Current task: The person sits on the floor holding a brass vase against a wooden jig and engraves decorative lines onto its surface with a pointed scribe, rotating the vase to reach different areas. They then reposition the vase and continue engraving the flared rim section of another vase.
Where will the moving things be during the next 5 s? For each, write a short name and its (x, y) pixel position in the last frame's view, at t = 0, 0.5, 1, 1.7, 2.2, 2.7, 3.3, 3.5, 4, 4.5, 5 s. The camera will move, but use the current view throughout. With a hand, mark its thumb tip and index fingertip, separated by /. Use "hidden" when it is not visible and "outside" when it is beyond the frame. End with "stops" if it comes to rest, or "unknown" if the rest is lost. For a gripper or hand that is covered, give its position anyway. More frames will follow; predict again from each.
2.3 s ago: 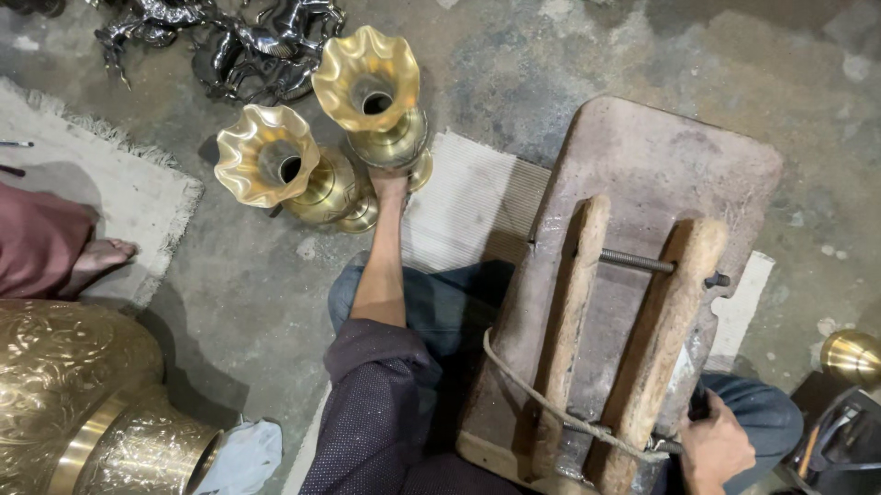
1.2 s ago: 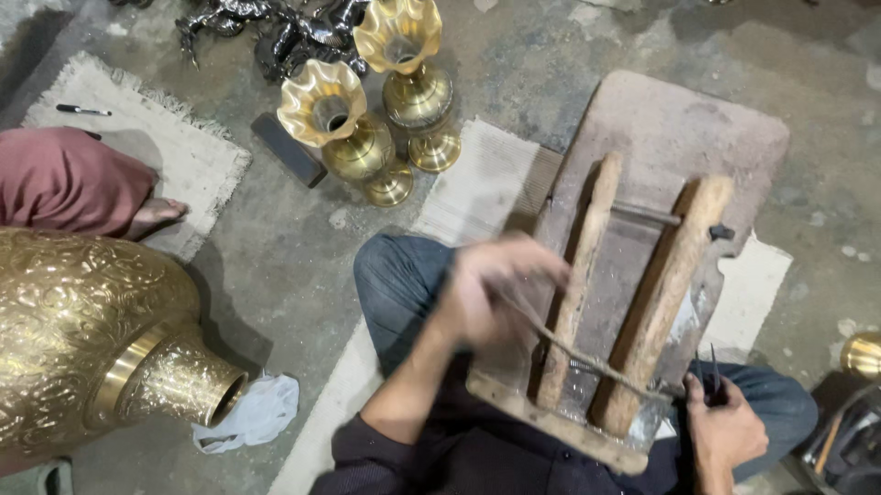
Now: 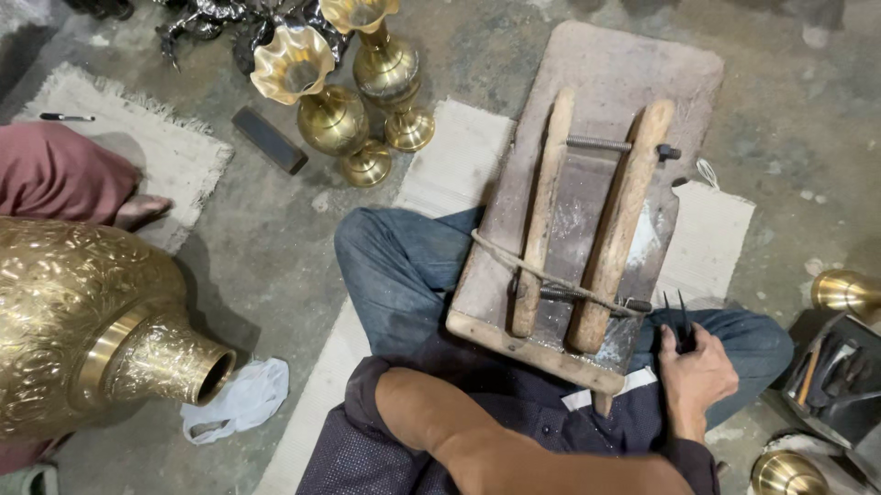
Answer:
plain brass vase without rim: hidden hidden outside outside outside outside outside outside (807, 333) (599, 210) (593, 216)
black metal dividers: (680, 326) (676, 328) (695, 375) (650, 473) (638, 489) outside outside outside hidden hidden hidden
wooden-handled engraving scribe: hidden hidden hidden (591, 252) (587, 248) (577, 245) (571, 246) (577, 244) (556, 252) (534, 260) (530, 264)
left hand: (665, 423)/(665, 417) outside/(661, 493) (626, 366)/(645, 360) (610, 260)/(624, 240) (601, 252)/(617, 235) (588, 252)/(606, 241) (590, 250)/(604, 245) (595, 250)/(610, 244) (610, 283)/(617, 247) (588, 270)/(544, 190) (574, 277)/(541, 197)
right hand: (666, 327)/(693, 327) (663, 329)/(688, 330) (665, 359)/(693, 359) (651, 475)/(671, 475) (637, 478)/(647, 474) (700, 475)/(708, 494) outside outside (735, 365)/(716, 349) (584, 270)/(576, 245) (586, 300)/(596, 261)

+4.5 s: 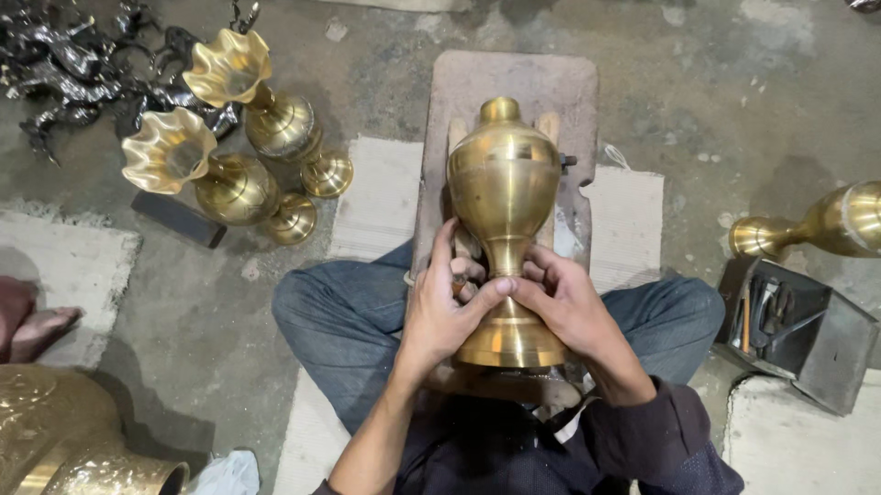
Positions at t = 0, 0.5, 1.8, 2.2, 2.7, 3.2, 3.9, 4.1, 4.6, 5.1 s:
plain brass vase without rim: (505, 224) (503, 229) (497, 281) (497, 281) (503, 277) (503, 277) (506, 279) (504, 279) (504, 248) (503, 240)
wooden-handled engraving scribe: (460, 286) (459, 289) (455, 323) (508, 333) (575, 347) (644, 361) (647, 343) (640, 332) (636, 315) (624, 300)
left hand: (511, 284)/(453, 215) (503, 292)/(454, 220) (503, 323)/(430, 244) (492, 313)/(423, 243) (587, 474)/(570, 327) outside (535, 342)/(464, 271) (523, 336)/(431, 242) (513, 295)/(440, 212) (518, 292)/(441, 207)
right hand: (510, 282)/(499, 257) (520, 311)/(521, 268) (492, 408)/(509, 347) (532, 389)/(533, 355) (543, 404)/(545, 379) (667, 365)/(652, 355) (664, 344)/(654, 330) (658, 332)/(672, 298) (622, 326)/(633, 296) (604, 321)/(615, 295)

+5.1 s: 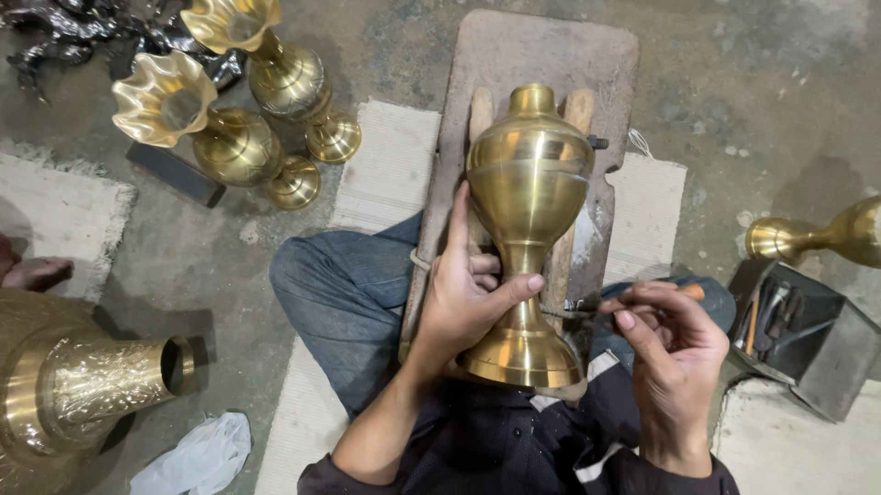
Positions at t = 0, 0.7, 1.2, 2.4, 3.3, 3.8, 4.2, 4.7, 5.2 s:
plain brass vase without rim: (527, 227) (527, 207) (525, 204) (529, 205) stops
wooden-handled engraving scribe: (647, 298) (621, 172) (603, 162) (594, 166) (581, 164) (580, 164) (583, 164) stops
right hand: (623, 318)/(638, 292) (573, 190)/(578, 177) (554, 172)/(558, 164) (550, 172)/(549, 172) (539, 170)/(537, 168) (536, 171)/(536, 172) (538, 171)/(537, 171) stops

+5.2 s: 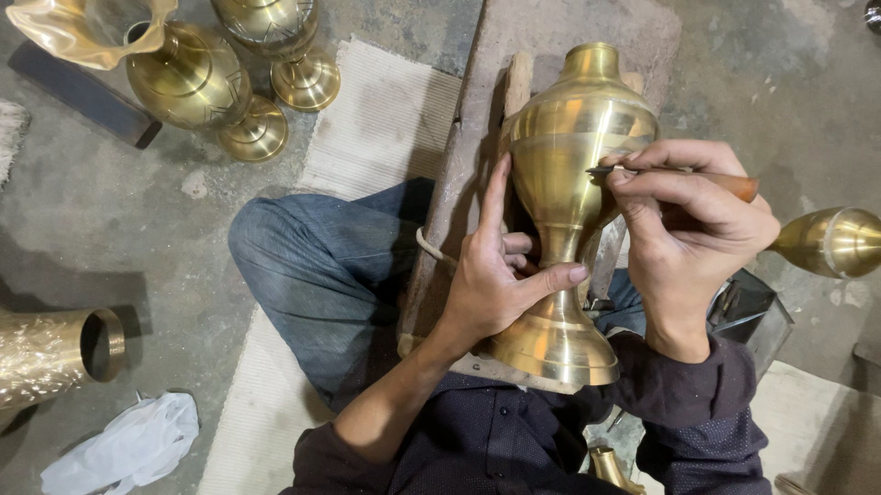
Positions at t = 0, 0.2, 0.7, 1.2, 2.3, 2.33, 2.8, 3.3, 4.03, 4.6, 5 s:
plain brass vase without rim: (573, 203) (572, 203) (572, 205) (570, 204) (547, 200) (542, 200) (570, 211) stops
black metal dividers: hidden hidden hidden hidden hidden hidden (566, 431) (610, 418) (651, 443) (650, 372) (665, 376)
wooden-handled engraving scribe: (674, 177) (674, 178) (674, 176) (670, 175) (595, 464) (592, 468) hidden hidden hidden hidden hidden
left hand: (579, 271)/(502, 155) (579, 272)/(502, 156) (579, 272)/(501, 155) (580, 271)/(501, 155) (489, 264)/(425, 168) (478, 262)/(418, 169) (445, 241)/(418, 182) (465, 254)/(447, 225) (654, 477)/(673, 463) (664, 411)/(661, 388) (681, 417)/(688, 383)
right hand: (615, 173)/(620, 178) (616, 172)/(622, 178) (615, 173)/(622, 178) (614, 174)/(622, 178) (597, 475)/(594, 463) (591, 477)/(589, 466) (568, 438)/(578, 433) (601, 406)/(605, 410) (661, 417)/(616, 416) (599, 397)/(613, 364) (611, 397)/(629, 356)

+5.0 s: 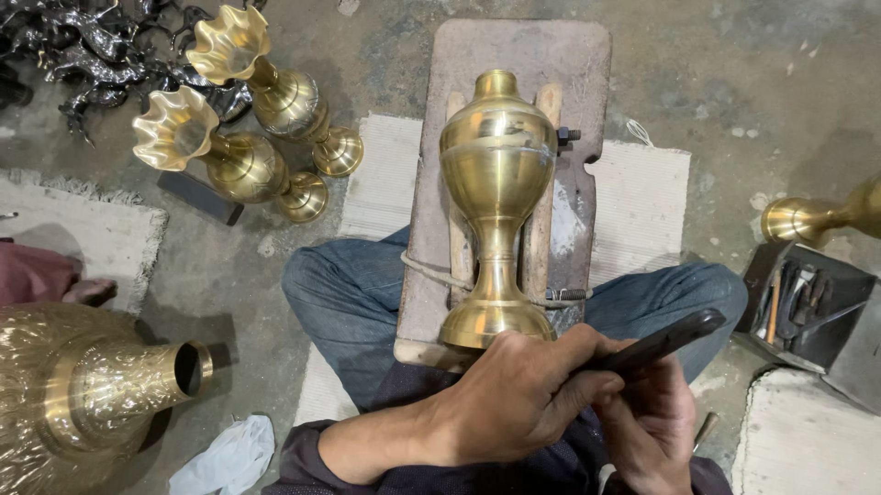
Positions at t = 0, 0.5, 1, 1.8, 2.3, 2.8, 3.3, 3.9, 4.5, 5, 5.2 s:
black metal dividers: (633, 355) (645, 358) (643, 368) (627, 312) (640, 329) (631, 369) (698, 334) (622, 304) (591, 299) (618, 260) (605, 250)
left hand: (612, 381)/(620, 347) (619, 379)/(603, 361) (630, 392)/(614, 384) (612, 345)/(611, 350) (626, 345)/(612, 375) (592, 382)/(580, 380) (533, 265)/(540, 169) (565, 339)/(638, 198) (566, 290)/(609, 268) (543, 258)/(486, 131) (527, 237)/(490, 129)
right hand: (605, 391)/(621, 346) (610, 394)/(639, 346) (638, 399)/(644, 351) (631, 347)/(620, 291) (619, 367)/(619, 336) (615, 415)/(623, 400) (738, 318)/(709, 313) (649, 313)/(602, 305) (606, 317)/(575, 312) (590, 273)/(638, 216) (581, 267)/(626, 211)

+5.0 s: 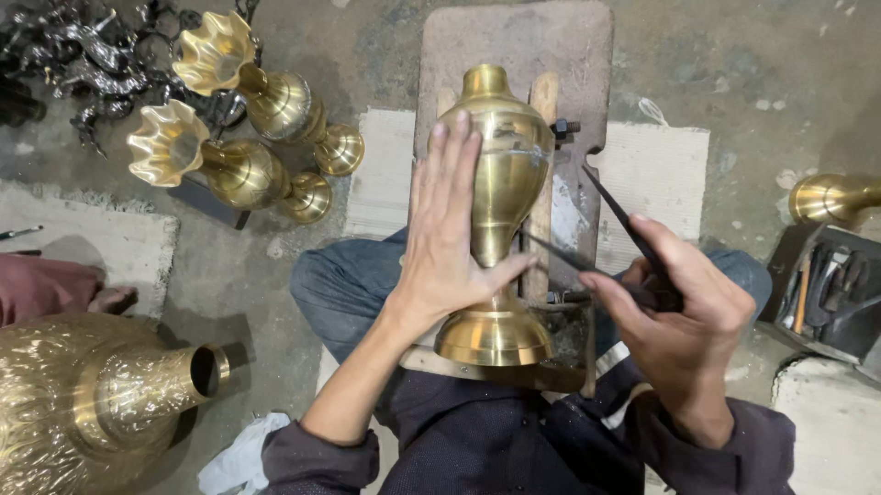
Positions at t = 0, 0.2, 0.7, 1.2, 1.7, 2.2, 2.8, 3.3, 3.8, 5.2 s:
plain brass vase without rim: (496, 206) (495, 206) (495, 207) (496, 203) (495, 197) (495, 196) (496, 195) (496, 201) (498, 211) (479, 284)
black metal dividers: (619, 261) (604, 252) (593, 253) (601, 230) (594, 223) (595, 223) (590, 221) (596, 225) (666, 221) (632, 180)
left hand: (540, 260)/(473, 132) (524, 238)/(477, 129) (516, 233)/(482, 131) (525, 227)/(470, 121) (523, 225)/(477, 127) (523, 226)/(477, 129) (522, 224)/(476, 130) (525, 220)/(467, 128) (527, 251)/(429, 144) (558, 312)/(507, 241)
right hand: (590, 275)/(639, 215) (580, 269)/(626, 211) (576, 272)/(612, 212) (573, 260)/(601, 189) (570, 265)/(594, 183) (573, 260)/(585, 187) (573, 267)/(578, 192) (582, 266)/(594, 188) (660, 264)/(694, 170) (630, 227)/(622, 125)

